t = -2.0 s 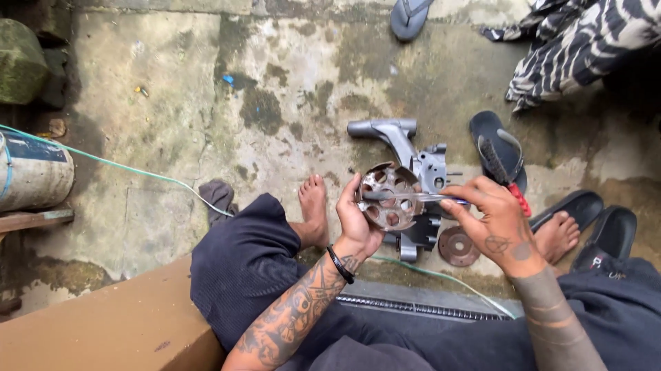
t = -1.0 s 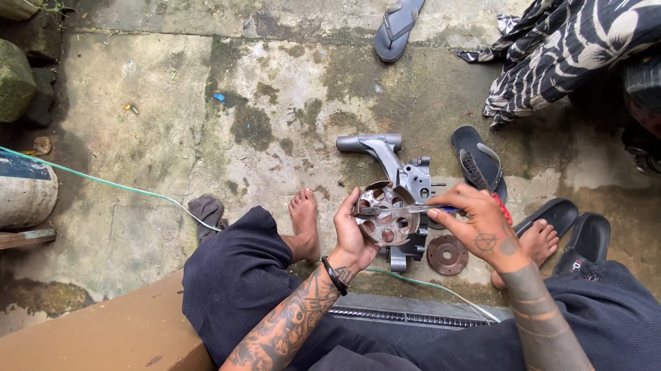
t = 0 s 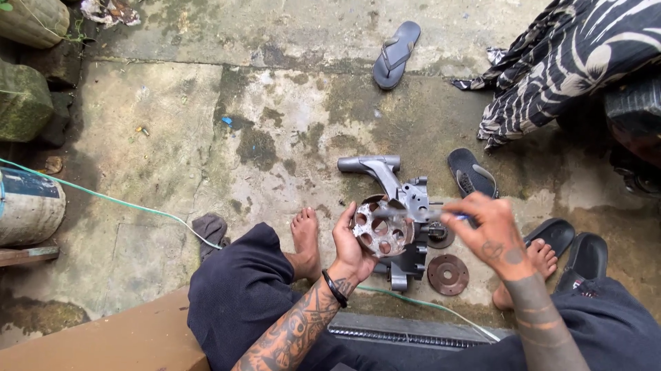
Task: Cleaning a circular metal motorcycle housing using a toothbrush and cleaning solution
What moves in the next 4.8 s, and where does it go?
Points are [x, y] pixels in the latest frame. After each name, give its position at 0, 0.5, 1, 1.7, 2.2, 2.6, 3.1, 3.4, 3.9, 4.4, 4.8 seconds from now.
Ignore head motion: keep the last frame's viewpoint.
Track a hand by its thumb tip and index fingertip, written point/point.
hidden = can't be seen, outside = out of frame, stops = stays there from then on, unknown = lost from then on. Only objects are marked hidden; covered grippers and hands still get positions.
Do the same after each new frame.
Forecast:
toothbrush with clear and blue handle: [426, 213] [424, 216] [430, 212] [420, 228] [425, 223] [416, 235] [436, 222] [434, 223] [446, 214] [427, 237] [448, 215]
right hand: [443, 223]/[440, 218] [439, 220]/[438, 217] [440, 220]/[441, 215] [438, 230]/[440, 222] [442, 225]/[443, 218] [437, 231]/[438, 224] [446, 228]/[452, 218] [448, 229]/[455, 219] [454, 222]/[462, 216] [446, 238]/[449, 229] [457, 224]/[463, 215]

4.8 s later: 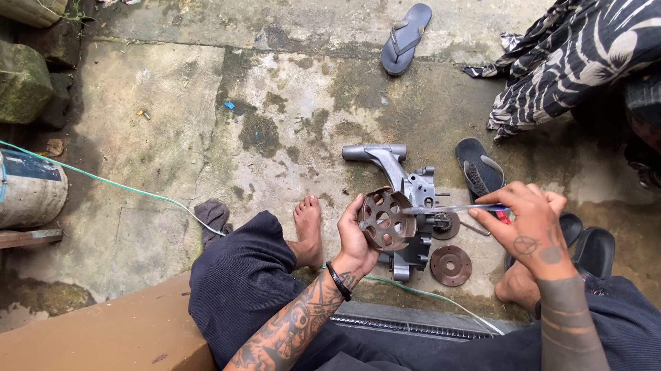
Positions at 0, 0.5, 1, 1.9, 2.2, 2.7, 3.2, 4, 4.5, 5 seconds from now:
toothbrush with clear and blue handle: [454, 208] [434, 229] [445, 217] [440, 226] [445, 220] [459, 205] [450, 200] [424, 216] [422, 218] [420, 223]
right hand: [463, 218]/[470, 209] [455, 231]/[457, 223] [458, 223]/[465, 213] [459, 223]/[466, 215] [460, 223]/[469, 212] [469, 212]/[480, 204] [465, 207]/[474, 199] [445, 217]/[448, 209] [443, 218]/[446, 211] [441, 220]/[443, 214]

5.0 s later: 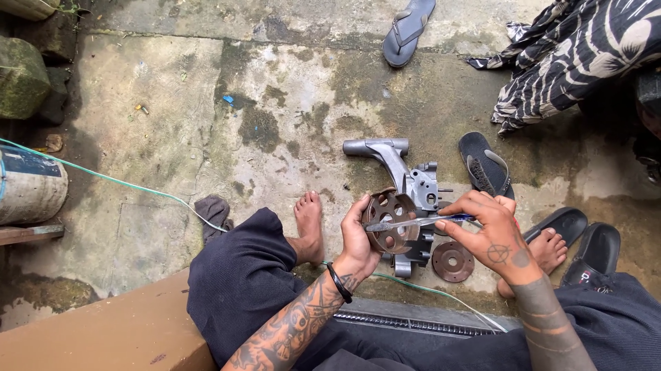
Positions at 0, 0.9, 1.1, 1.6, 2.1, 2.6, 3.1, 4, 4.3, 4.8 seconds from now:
toothbrush with clear and blue handle: [420, 222] [429, 205] [417, 219] [420, 220] [430, 205] [439, 202] [428, 214] [450, 206] [450, 209] [439, 223]
right hand: [442, 218]/[444, 212] [443, 210]/[447, 206] [438, 219]/[441, 213] [441, 218]/[444, 211] [448, 206]/[451, 202] [450, 205]/[455, 203] [446, 214]/[450, 210] [460, 211]/[468, 205] [459, 213]/[469, 205] [456, 224]/[463, 217]

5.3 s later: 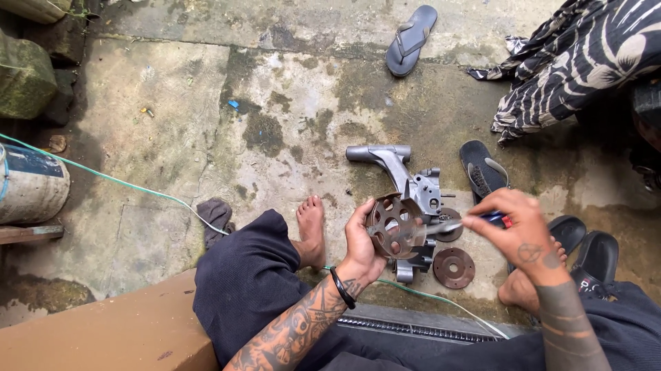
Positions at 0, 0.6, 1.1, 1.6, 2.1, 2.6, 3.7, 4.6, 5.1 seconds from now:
round rusty metal housing with holes: [397, 226] [395, 233] [398, 241] [401, 240] [422, 207] [429, 229] [427, 228] [427, 228] [423, 225]
toothbrush with clear and blue handle: [450, 224] [459, 223] [470, 232] [446, 248] [510, 177] [457, 231] [482, 205] [454, 225] [463, 221]
left hand: [368, 200]/[389, 200] [368, 206]/[402, 205] [370, 215]/[402, 203] [377, 220]/[406, 196] [399, 175]/[439, 164] [409, 190]/[446, 191] [402, 187]/[430, 201] [403, 189]/[433, 204] [398, 188]/[427, 200]
right hand: [465, 221]/[472, 215] [477, 225]/[486, 221] [484, 234]/[504, 230] [471, 233]/[490, 224] [524, 186]/[547, 175] [487, 219]/[502, 212] [491, 209]/[508, 206] [473, 218]/[487, 212] [481, 212]/[500, 207]

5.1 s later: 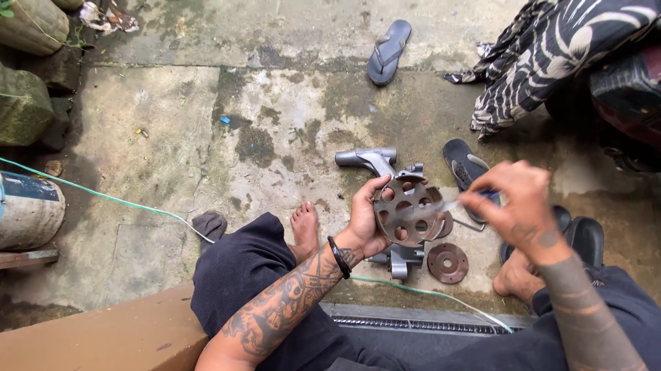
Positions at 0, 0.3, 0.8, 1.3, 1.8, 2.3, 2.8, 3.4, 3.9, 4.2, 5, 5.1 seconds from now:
round rusty metal housing with holes: [409, 209] [409, 211] [408, 207] [408, 207] [406, 202] [406, 201] [402, 202] [396, 191] [396, 187] [397, 189] [401, 196] [402, 195]
toothbrush with clear and blue handle: [446, 204] [442, 210] [457, 186] [467, 183] [461, 197] [450, 213] [447, 211] [471, 183] [465, 184] [465, 183] [450, 207] [463, 191]
left hand: [383, 176]/[412, 186] [384, 175]/[404, 191] [380, 172]/[394, 189] [382, 172]/[407, 185] [380, 169]/[416, 174] [379, 168]/[410, 174] [379, 168]/[412, 172] [383, 169]/[409, 151] [379, 164]/[407, 148] [384, 166]/[408, 151] [394, 173]/[417, 160] [396, 174]/[418, 161]
right hand: [461, 194]/[479, 188] [460, 192]/[477, 187] [470, 187]/[488, 182] [472, 187]/[493, 182] [471, 199]/[485, 194] [468, 208]/[482, 202] [464, 208]/[481, 204] [479, 185]/[503, 178] [470, 186]/[496, 181] [477, 179]/[503, 176] [465, 195]/[494, 186] [469, 191]/[497, 184]

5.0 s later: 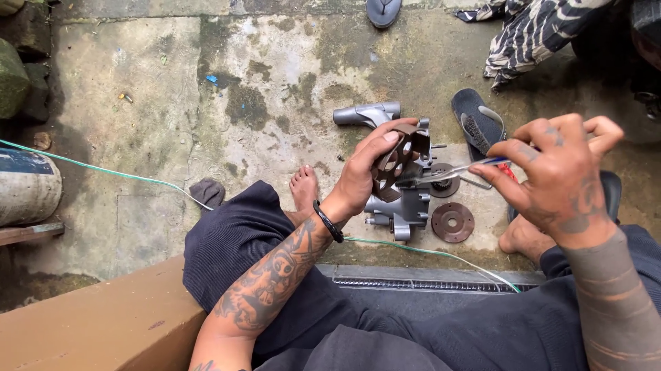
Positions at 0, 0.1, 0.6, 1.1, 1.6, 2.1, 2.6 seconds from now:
round rusty metal housing with holes: [399, 162] [400, 161] [401, 169] [402, 164] [395, 149] [393, 142] [391, 143]
toothbrush with clear and blue handle: [454, 171] [469, 153] [476, 146] [480, 140] [477, 150] [428, 175] [465, 154]
left hand: [390, 137]/[417, 119] [391, 138]/[418, 121] [393, 139]/[418, 133] [384, 129]/[411, 128] [360, 119]/[391, 122] [359, 125]/[389, 95] [359, 127]/[390, 94]
right hand: [471, 157]/[505, 145] [476, 152]/[508, 142] [485, 139]/[519, 132] [494, 134]/[529, 134] [492, 151]/[515, 152] [460, 174]/[469, 178] [485, 161]/[503, 155]

